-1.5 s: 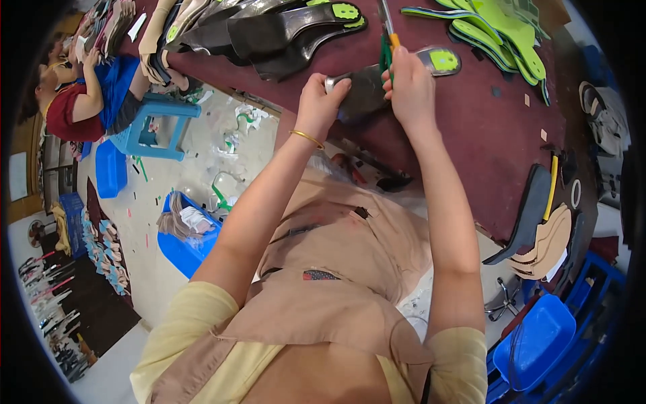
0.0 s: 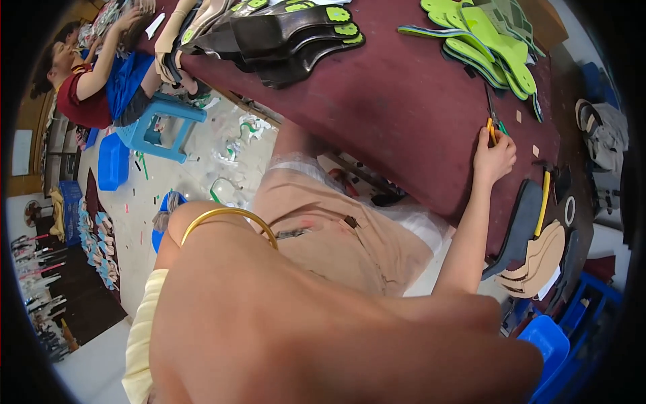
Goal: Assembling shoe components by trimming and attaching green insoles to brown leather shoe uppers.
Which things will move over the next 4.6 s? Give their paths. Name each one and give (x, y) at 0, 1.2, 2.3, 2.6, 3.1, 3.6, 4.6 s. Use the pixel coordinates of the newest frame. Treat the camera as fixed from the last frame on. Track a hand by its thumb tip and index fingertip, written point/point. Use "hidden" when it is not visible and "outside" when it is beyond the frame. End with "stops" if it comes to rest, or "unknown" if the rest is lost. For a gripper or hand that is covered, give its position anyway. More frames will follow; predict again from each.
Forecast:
right hand: (485, 130)/(499, 133) (489, 132)/(501, 137) (489, 133)/(501, 138) (489, 134)/(502, 138) (489, 134)/(501, 139) (489, 135)/(501, 139) (591, 147)/(586, 129)

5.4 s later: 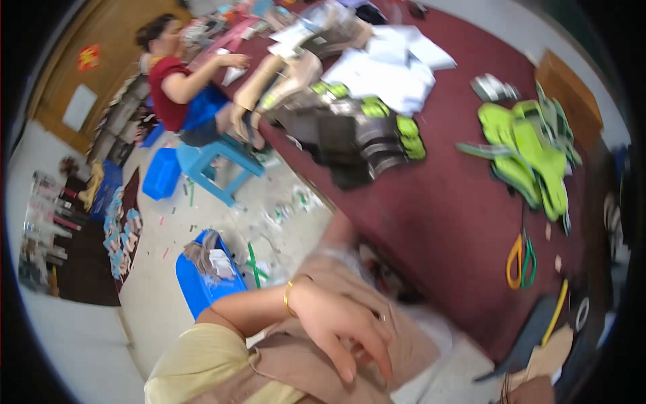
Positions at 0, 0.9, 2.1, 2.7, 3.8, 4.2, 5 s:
brown leather cover with dark gray backing: hidden hidden hidden (447, 233) (444, 219) stops
green insole with white and gray underside: hidden hidden hidden hidden (538, 298) (529, 328) (430, 276)
left hand: (347, 382)/(385, 373) (351, 376)/(388, 372) (517, 344)/(536, 320) (441, 206)/(444, 198) (457, 230)/(450, 189) (496, 384)/(539, 335) (362, 277)/(383, 280)

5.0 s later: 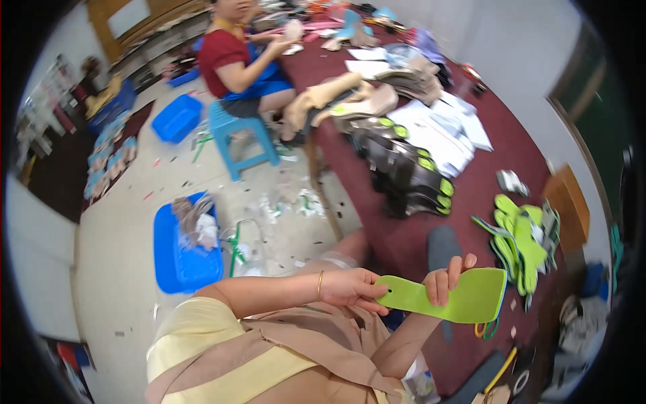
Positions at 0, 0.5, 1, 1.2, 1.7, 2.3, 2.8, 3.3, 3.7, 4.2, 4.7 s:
brown leather cover with dark gray backing: (443, 248) (443, 248) (443, 264) (445, 267) (425, 283) (415, 279) (416, 277) (405, 268) (403, 266) (439, 265) (418, 258)
green insole with white and gray underside: (444, 295) (453, 317) (455, 346) (444, 343) (433, 318) (431, 295) (435, 290) (422, 286) (419, 285) (448, 282) (435, 276)
left hand: (387, 284)/(398, 291) (389, 313)/(381, 314) (434, 249)/(430, 236) (430, 250)/(431, 234) (422, 278)/(437, 276) (426, 255)/(442, 268) (431, 253)/(447, 265) (433, 251)/(443, 259) (438, 246)/(445, 258) (434, 254)/(438, 273) (434, 234)/(443, 263)
right hand: (482, 280)/(473, 264) (491, 304)/(483, 292) (487, 339)/(482, 327) (478, 333)/(472, 321) (464, 303)/(449, 291) (445, 301)/(443, 303) (445, 294)/(445, 297) (437, 302)/(451, 287) (425, 300)/(422, 291) (459, 283)/(459, 271) (437, 288)/(442, 272)

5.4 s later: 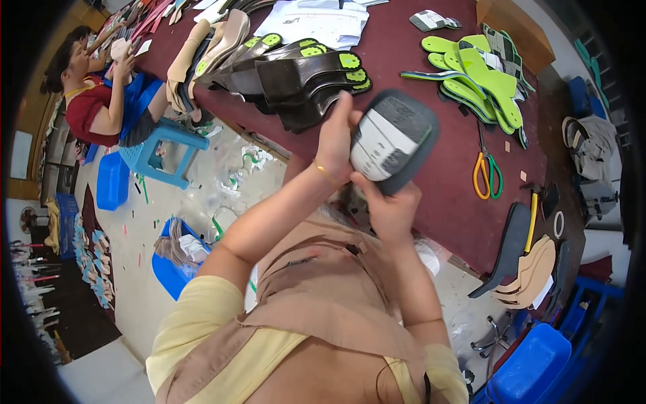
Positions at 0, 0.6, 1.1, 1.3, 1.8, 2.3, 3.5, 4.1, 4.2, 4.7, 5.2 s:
brown leather cover with dark gray backing: (416, 157) (319, 116) (335, 116) (337, 122) (348, 129) (358, 143) (372, 122) (362, 195) (368, 198) (355, 215) (347, 215)
green insole with white and gray underside: (384, 146) (359, 134) (365, 139) (366, 141) (374, 139) (384, 151) (421, 174) (386, 166) (386, 160) (377, 164) (363, 144)
left hand: (346, 96)/(380, 115) (383, 151)/(383, 131) (357, 129)/(379, 135) (364, 139)/(379, 143) (379, 148)/(387, 144) (388, 151)/(399, 153) (416, 177)/(411, 158) (392, 174)/(381, 171) (391, 167)/(385, 166) (385, 169)/(384, 174) (365, 142)/(364, 162)
right hand: (361, 175)/(369, 162) (381, 169)/(383, 150) (399, 148)/(394, 164) (388, 149)/(390, 169) (394, 159)/(392, 172) (391, 169)/(405, 151) (439, 189)/(446, 195) (407, 183)/(407, 185) (399, 179)/(399, 180) (418, 179)/(417, 174) (487, 183)/(494, 163)

